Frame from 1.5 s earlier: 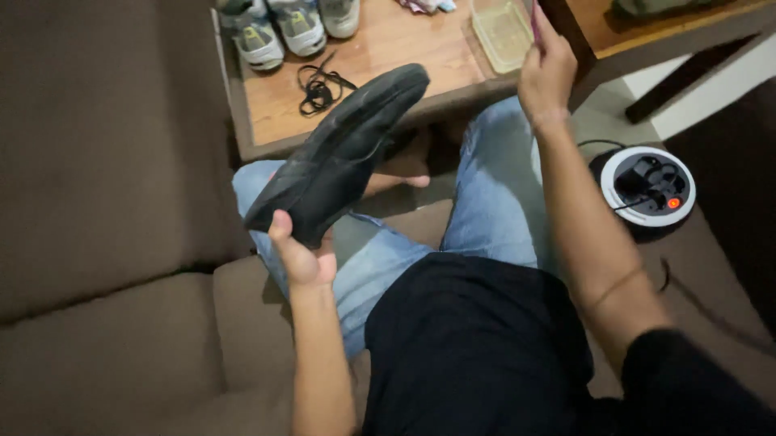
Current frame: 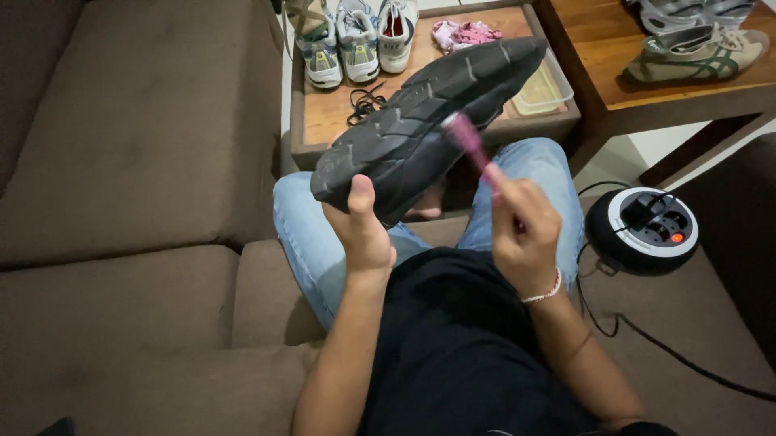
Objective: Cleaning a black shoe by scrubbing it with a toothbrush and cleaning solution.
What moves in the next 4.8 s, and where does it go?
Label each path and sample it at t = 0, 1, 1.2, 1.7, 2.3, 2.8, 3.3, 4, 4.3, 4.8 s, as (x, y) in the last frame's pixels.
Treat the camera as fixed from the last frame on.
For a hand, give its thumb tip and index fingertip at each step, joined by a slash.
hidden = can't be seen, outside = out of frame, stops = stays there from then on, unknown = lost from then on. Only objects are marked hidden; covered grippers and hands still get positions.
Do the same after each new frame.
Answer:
black shoe: (422, 127) (428, 125) (433, 129) (500, 170) (483, 166) (483, 151) (423, 141) (439, 150) (433, 148) (453, 131)
pink toothbrush: (480, 160) (492, 172) (521, 130) (562, 79) (562, 79) (562, 79) (527, 96) (547, 85) (564, 72) (473, 172)
left hand: (355, 167)/(347, 145) (349, 166)/(351, 137) (357, 165)/(358, 139) (432, 179)/(349, 148) (392, 141)/(353, 129) (396, 173)/(412, 149) (388, 181)/(395, 172) (399, 184)/(380, 155) (393, 181)/(377, 155) (408, 161)/(384, 126)
right hand: (495, 198)/(479, 172) (517, 192)/(506, 170) (529, 170)/(551, 126) (572, 122)/(526, 119) (547, 132)/(515, 132) (539, 113)/(503, 116) (523, 118)/(523, 105) (549, 121)/(539, 103) (557, 110)/(562, 72) (504, 188)/(486, 167)

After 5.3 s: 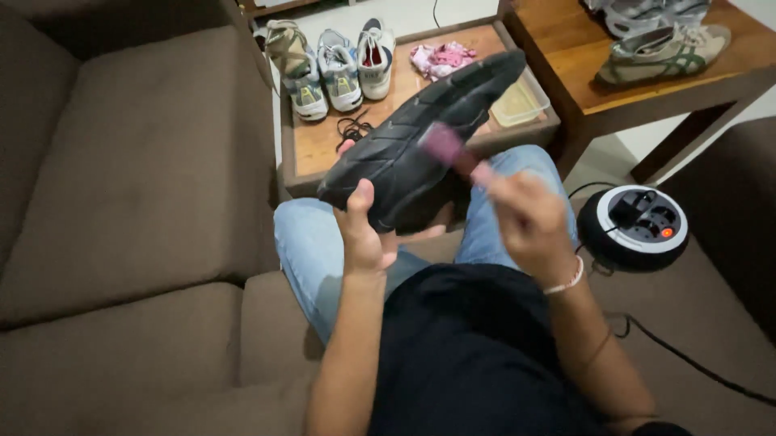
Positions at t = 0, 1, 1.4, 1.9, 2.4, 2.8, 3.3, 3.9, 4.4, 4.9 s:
pink toothbrush: (470, 167) (503, 130) (451, 191) (475, 168) (494, 151) (466, 177) (464, 180) (487, 148) (486, 148) (507, 135)
left hand: (364, 175)/(345, 139) (358, 173)/(350, 140) (359, 175)/(341, 137) (352, 174)/(347, 141) (360, 170)/(363, 143) (367, 175)/(345, 136) (382, 178)/(360, 142) (375, 179)/(344, 132) (382, 180)/(355, 134) (385, 186)/(345, 132)
right hand: (491, 191)/(470, 172) (514, 168)/(502, 143) (493, 189)/(479, 176) (500, 181)/(487, 163) (511, 181)/(498, 165) (495, 195)/(478, 179) (496, 195)/(480, 179) (506, 182)/(491, 163) (505, 181)/(489, 159) (528, 174)/(514, 150)

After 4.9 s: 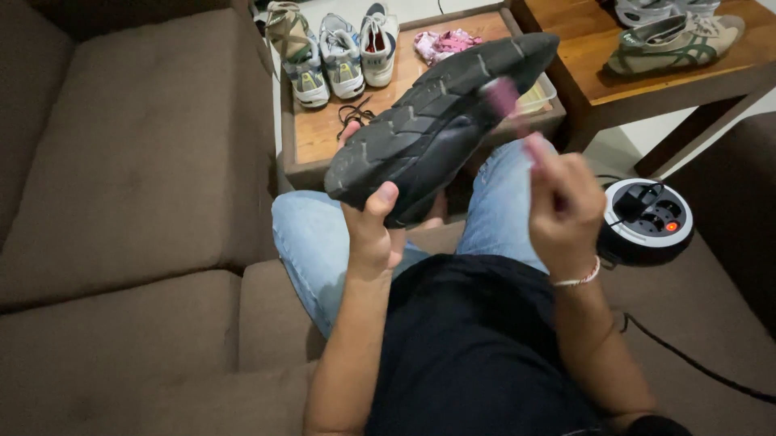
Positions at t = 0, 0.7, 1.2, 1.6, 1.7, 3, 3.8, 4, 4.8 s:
pink toothbrush: (520, 126) (478, 173) (505, 139) (555, 107) (546, 113) (469, 167) (457, 199) (489, 158) (505, 132)
left hand: (392, 177)/(352, 121) (361, 163)/(397, 144) (363, 163)/(373, 135) (363, 159)/(382, 133) (362, 167)/(381, 145) (410, 185)/(352, 125) (380, 172)/(350, 123) (376, 170)/(354, 122) (379, 167)/(358, 127)
right hand: (536, 169)/(524, 144) (502, 184)/(490, 171) (518, 170)/(506, 150) (556, 143)/(555, 112) (536, 154)/(527, 142) (491, 188)/(481, 164) (499, 190)/(480, 179) (504, 186)/(489, 172) (512, 173)/(501, 154)

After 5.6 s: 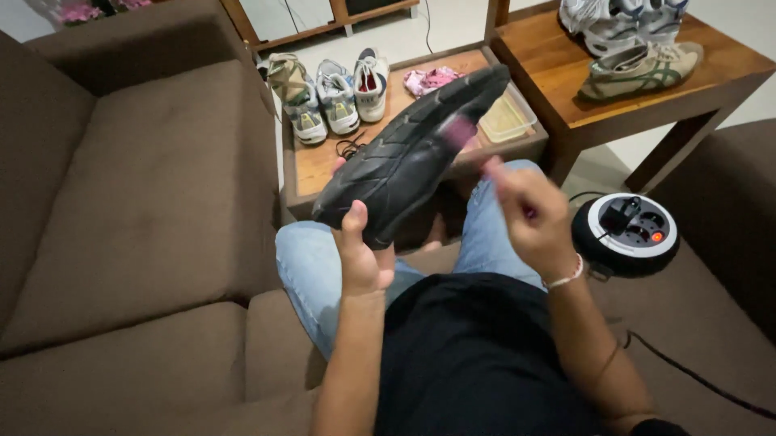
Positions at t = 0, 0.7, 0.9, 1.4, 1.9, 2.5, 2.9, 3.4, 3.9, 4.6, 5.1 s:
pink toothbrush: (481, 155) (502, 143) (474, 167) (466, 180) (454, 189) (457, 178) (439, 206) (436, 201) (438, 217) (469, 183) (487, 164)
left hand: (353, 198)/(337, 157) (337, 200)/(361, 182) (340, 199)/(365, 184) (342, 197)/(367, 183) (344, 197)/(360, 177) (361, 198)/(338, 161) (349, 202)/(338, 161) (364, 207)/(345, 161) (349, 204)/(332, 164) (345, 202)/(343, 164) (345, 198)/(349, 161)
right hand: (491, 187)/(477, 170) (509, 175)/(498, 154) (495, 180)/(484, 164) (495, 185)/(485, 169) (488, 191)/(474, 175) (476, 213)/(456, 195) (471, 213)/(451, 197) (470, 211)/(451, 191) (475, 213)/(458, 202) (482, 206)/(467, 192) (493, 196)/(481, 183)

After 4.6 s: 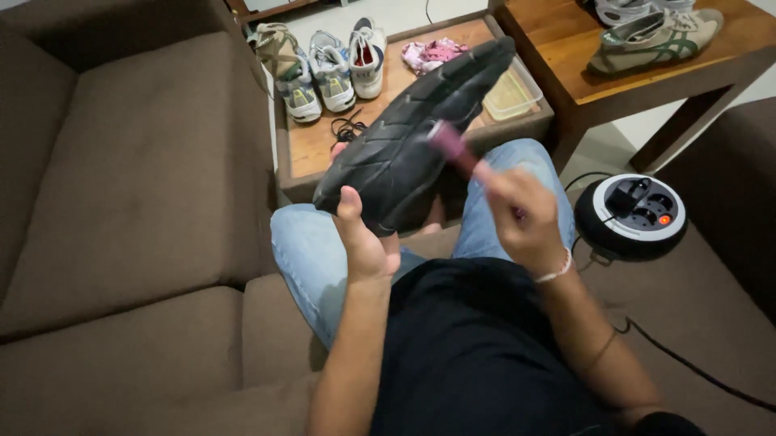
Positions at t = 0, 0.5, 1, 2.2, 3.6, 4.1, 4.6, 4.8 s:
pink toothbrush: (470, 163) (490, 143) (483, 150) (470, 156) (453, 193) (479, 164) (471, 167) (490, 132)
left hand: (339, 185)/(337, 143) (339, 181)/(344, 141) (338, 179)/(346, 138) (342, 176)/(348, 142) (347, 177)/(350, 142) (339, 178)/(355, 145) (330, 171)/(358, 146) (331, 174)/(360, 150)
right hand: (485, 189)/(469, 174) (496, 178)/(484, 164) (492, 184)/(476, 165) (489, 190)/(475, 169) (484, 192)/(471, 177) (494, 182)/(484, 165) (487, 187)/(474, 171) (494, 168)/(482, 148)

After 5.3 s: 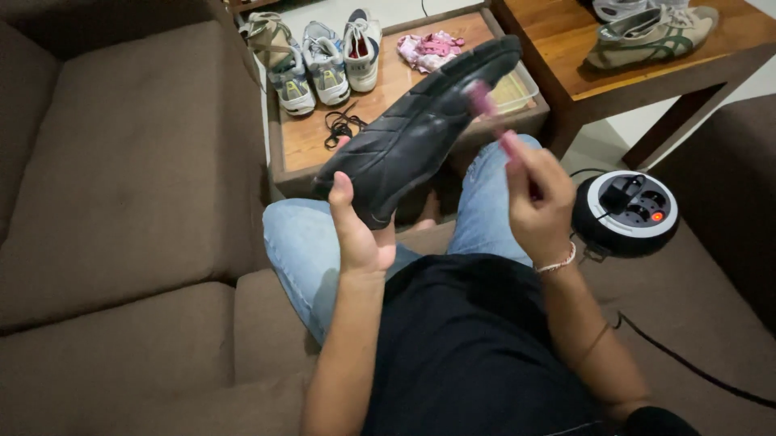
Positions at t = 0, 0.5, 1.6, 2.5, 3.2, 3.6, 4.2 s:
black shoe: (413, 131) (414, 130) (412, 131) (426, 133) (393, 141) (368, 179) (373, 179)
pink toothbrush: (498, 127) (469, 155) (465, 154) (451, 194) (483, 134) (511, 94) (505, 93)
left hand: (328, 166)/(360, 142) (335, 169)/(383, 151) (341, 170)/(352, 143) (349, 174)/(358, 146) (334, 162)/(354, 156) (332, 200)/(346, 199) (338, 199)/(349, 200)
right hand: (505, 162)/(495, 142) (488, 174)/(477, 155) (480, 184)/(469, 165) (481, 193)/(466, 181) (497, 162)/(487, 141) (523, 119)/(507, 89) (516, 113)/(508, 97)

